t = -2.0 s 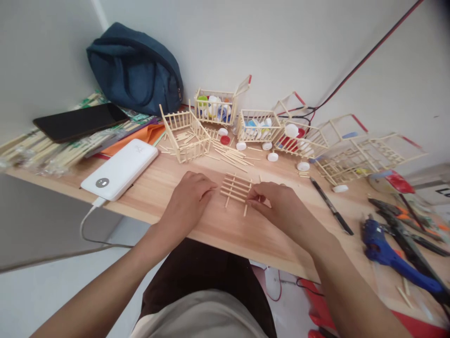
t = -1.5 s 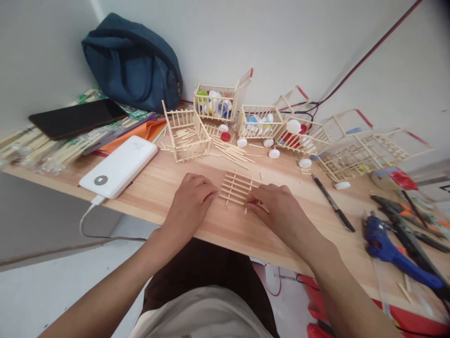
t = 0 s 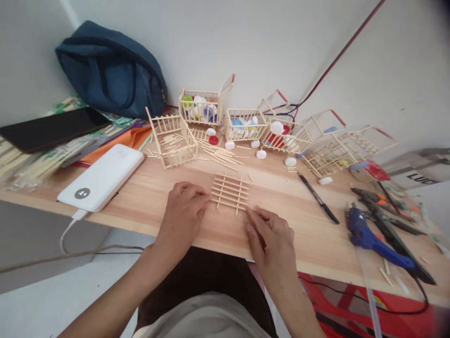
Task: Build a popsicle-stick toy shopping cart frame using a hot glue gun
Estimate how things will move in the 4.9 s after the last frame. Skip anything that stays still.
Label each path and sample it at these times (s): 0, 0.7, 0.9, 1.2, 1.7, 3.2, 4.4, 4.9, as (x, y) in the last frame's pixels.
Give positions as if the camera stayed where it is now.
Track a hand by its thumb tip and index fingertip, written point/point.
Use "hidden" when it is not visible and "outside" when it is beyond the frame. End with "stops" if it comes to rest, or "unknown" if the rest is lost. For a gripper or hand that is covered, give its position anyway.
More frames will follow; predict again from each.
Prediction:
blue hot glue gun: (367, 235) (367, 235) (367, 235) (367, 235) (367, 235) (375, 235) (274, 218) (251, 210)
thin wooden stick: (229, 205) (229, 206) (228, 206) (229, 206) (227, 205) (204, 187) (195, 180) (191, 182)
left hand: (206, 201)/(214, 200) (207, 199)/(214, 199) (210, 198)/(214, 200) (213, 199)/(214, 206) (206, 197)/(211, 194) (190, 189)/(191, 188) (187, 190)/(191, 188) (211, 221)/(217, 214)
right hand: (251, 226)/(246, 210) (252, 224)/(248, 210) (256, 221)/(251, 219) (285, 215)/(282, 216) (363, 238)/(368, 236) (390, 254)/(390, 240) (279, 226)/(262, 230) (254, 222)/(249, 231)

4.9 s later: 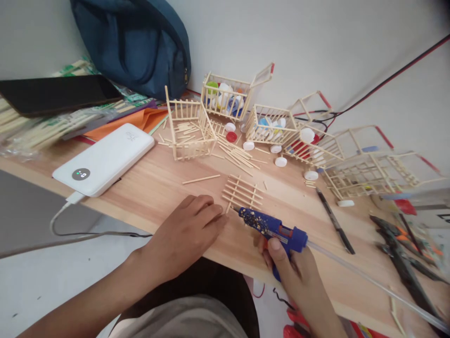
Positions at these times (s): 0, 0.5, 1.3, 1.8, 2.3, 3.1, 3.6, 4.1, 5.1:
blue hot glue gun: (277, 233) (273, 230) (272, 229) (272, 230) (273, 231) (314, 243) (301, 250) stops
right hand: (269, 241)/(258, 247) (266, 237)/(263, 254) (267, 236)/(267, 260) (266, 236)/(270, 263) (266, 237)/(272, 265) (318, 254)/(295, 268) (288, 257)/(288, 277) (288, 255)/(291, 281) (288, 256)/(293, 283)

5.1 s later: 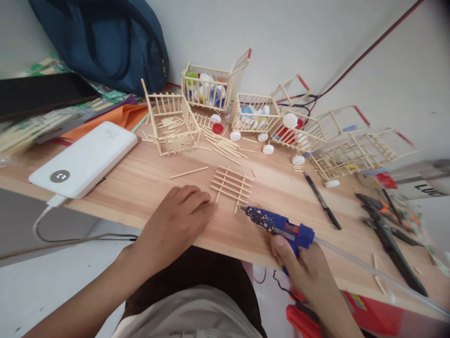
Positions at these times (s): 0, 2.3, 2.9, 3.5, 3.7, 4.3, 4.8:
blue hot glue gun: (283, 228) (380, 234) (376, 231) stops
thin wooden stick: (189, 173) (234, 204) (231, 203) (230, 200) stops
right hand: (275, 236)/(282, 261) (392, 226)/(382, 220) (252, 211)/(249, 212) (249, 208)/(246, 210) (249, 208)/(245, 208) stops

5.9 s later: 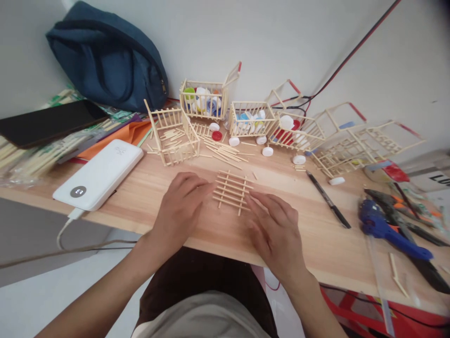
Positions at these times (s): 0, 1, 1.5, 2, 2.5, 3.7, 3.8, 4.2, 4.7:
left hand: (204, 195)/(219, 190) (231, 235)/(235, 199) (223, 211)/(232, 183) (224, 213)/(232, 186) (209, 210)/(219, 182) unknown
right hand: (251, 220)/(246, 199) (225, 234)/(231, 199) (232, 209)/(238, 176) (219, 207)/(230, 179) (215, 212)/(227, 181) (208, 211)/(221, 180) (208, 212)/(222, 178) (226, 208)/(235, 179) (232, 203)/(239, 176)

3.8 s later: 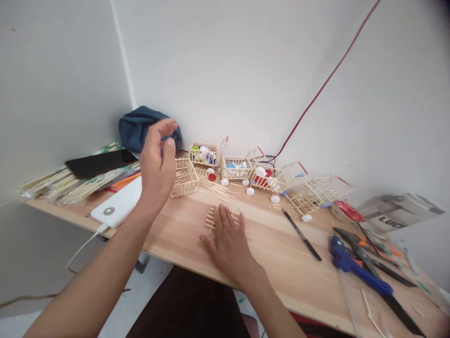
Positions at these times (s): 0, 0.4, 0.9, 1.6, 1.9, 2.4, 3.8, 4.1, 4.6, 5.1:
wooden stick basket frame: (184, 177) (184, 177) (184, 177) (182, 175) (190, 177) (225, 213) (227, 219) (228, 215) stops
left hand: (174, 142)/(179, 126) (216, 226)/(224, 208) (215, 228)/(222, 208) (177, 186)/(182, 186) (175, 193)/(177, 196) (204, 224)/(210, 228) (203, 232)/(216, 231) (206, 222)/(213, 228) stops
right hand: (202, 235)/(215, 210) (217, 234)/(226, 211) (222, 230)/(228, 209) (237, 208)/(231, 205) (252, 209)/(246, 203) (257, 214)/(250, 208) (252, 213)/(244, 210) stops

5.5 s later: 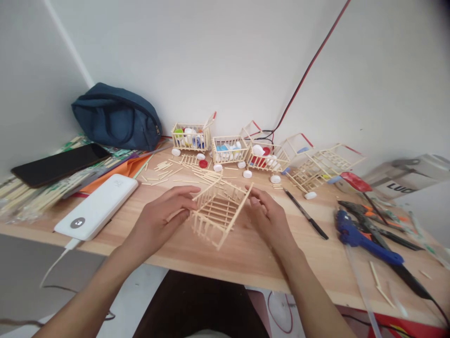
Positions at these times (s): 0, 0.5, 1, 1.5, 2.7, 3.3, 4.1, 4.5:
wooden stick basket frame: (221, 212) (193, 184) (202, 189) (217, 173) (254, 180) (254, 200) (260, 198) (261, 198)
left hand: (188, 209)/(198, 211) (172, 198)/(175, 191) (181, 208)/(187, 198) (193, 194)/(202, 190) (265, 251)/(260, 271) (268, 196)/(273, 204) (98, 152)/(102, 150) (156, 170)/(154, 168)
right hand: (253, 199)/(245, 188) (249, 200)/(240, 192) (242, 196)/(233, 185) (248, 191)/(247, 183) (280, 179)/(273, 174) (274, 185)/(264, 178) stops

